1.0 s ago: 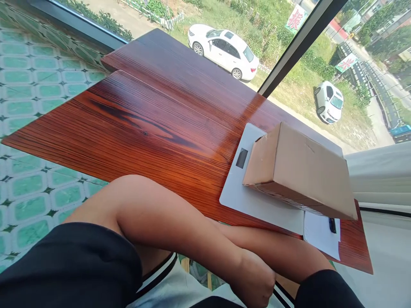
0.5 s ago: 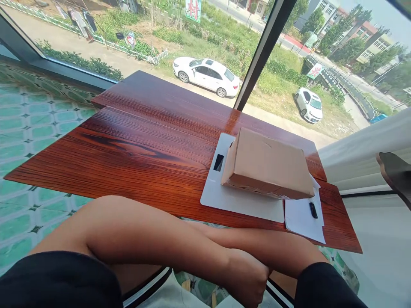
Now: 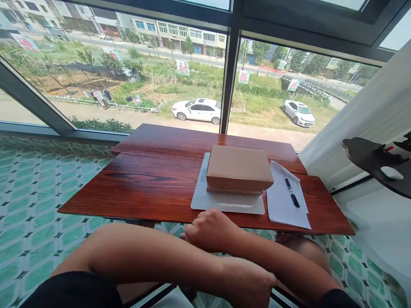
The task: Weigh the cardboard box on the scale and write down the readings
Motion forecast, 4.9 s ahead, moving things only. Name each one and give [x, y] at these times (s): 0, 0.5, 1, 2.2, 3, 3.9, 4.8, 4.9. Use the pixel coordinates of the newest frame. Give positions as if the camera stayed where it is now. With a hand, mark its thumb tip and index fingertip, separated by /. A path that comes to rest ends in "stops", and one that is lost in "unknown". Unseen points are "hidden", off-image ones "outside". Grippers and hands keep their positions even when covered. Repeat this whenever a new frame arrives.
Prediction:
brown cardboard box: [238, 169] [238, 169] [238, 169] [239, 171] [237, 170] [206, 161] [164, 159] [164, 160]
right hand: [187, 235]/[198, 236] [243, 187]/[249, 198] [271, 169]/[274, 158] [269, 175]/[268, 166] [267, 176]/[268, 166] [236, 164]/[240, 153] [192, 160]/[200, 149] [191, 162]/[199, 150]

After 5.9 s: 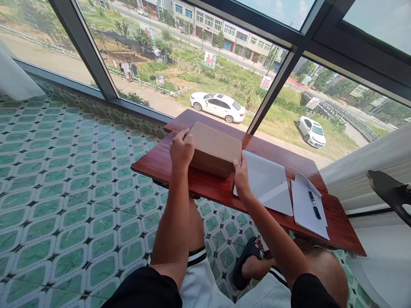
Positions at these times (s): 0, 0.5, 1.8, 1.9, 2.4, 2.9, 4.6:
brown cardboard box: [214, 150] [212, 151] [200, 149] stops
black pen: [314, 204] [314, 204] [314, 204] [314, 204] [314, 204] [315, 207] [323, 201]
left hand: [190, 136]/[190, 129] [187, 138]/[188, 132] [249, 154]/[255, 153] [258, 163]/[263, 162] [280, 207]/[286, 207] [297, 227]/[305, 226] [314, 239]/[318, 231]
right hand: [236, 160]/[241, 152] [233, 160]/[239, 152] [275, 175]/[265, 178] [279, 179]/[269, 182] [287, 185]/[280, 191] [321, 184]/[319, 192] [313, 188]/[310, 193]

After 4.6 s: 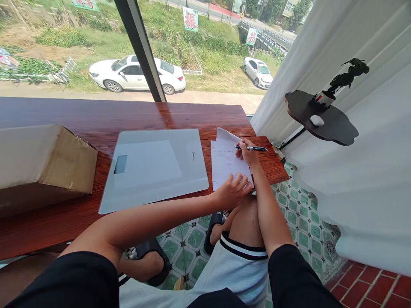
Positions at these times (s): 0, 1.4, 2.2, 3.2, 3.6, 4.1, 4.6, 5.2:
black pen: [252, 148] [252, 144] [253, 142] [250, 150] [234, 151] [224, 146] [221, 147] [219, 148]
left hand: [244, 195]/[248, 184] [245, 193]/[249, 183] [246, 193]/[248, 183] [243, 193]/[248, 183] [243, 193]/[249, 183] [243, 193]/[246, 183] [239, 193]/[243, 184] [222, 210]/[233, 207]
right hand: [236, 141]/[237, 147] [237, 143]/[240, 150] [238, 143]/[240, 151] [234, 142]/[240, 148] [238, 145]/[236, 139] [237, 147]/[234, 143] [232, 148]/[233, 145] [229, 139]/[228, 148]

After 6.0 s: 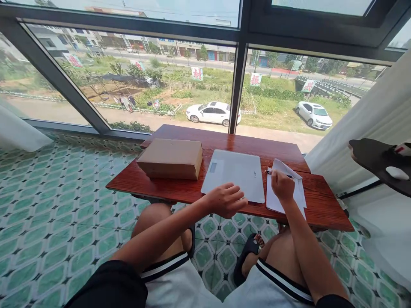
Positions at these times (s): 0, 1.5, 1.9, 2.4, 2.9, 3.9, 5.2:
brown cardboard box: [171, 158] [171, 158] [171, 158] [177, 158] [178, 159] [206, 151] [242, 161]
left hand: [238, 204]/[242, 202] [197, 163]/[204, 161] [153, 155]/[157, 146] [154, 155]/[145, 147] [156, 157]/[147, 148] [179, 153]/[182, 143] [215, 166]/[220, 157]
right hand: [274, 172]/[271, 175] [232, 168]/[230, 171] [211, 156]/[212, 150] [193, 158]/[205, 152] [191, 160]/[199, 152] [224, 157]/[232, 146] [263, 168]/[264, 160]

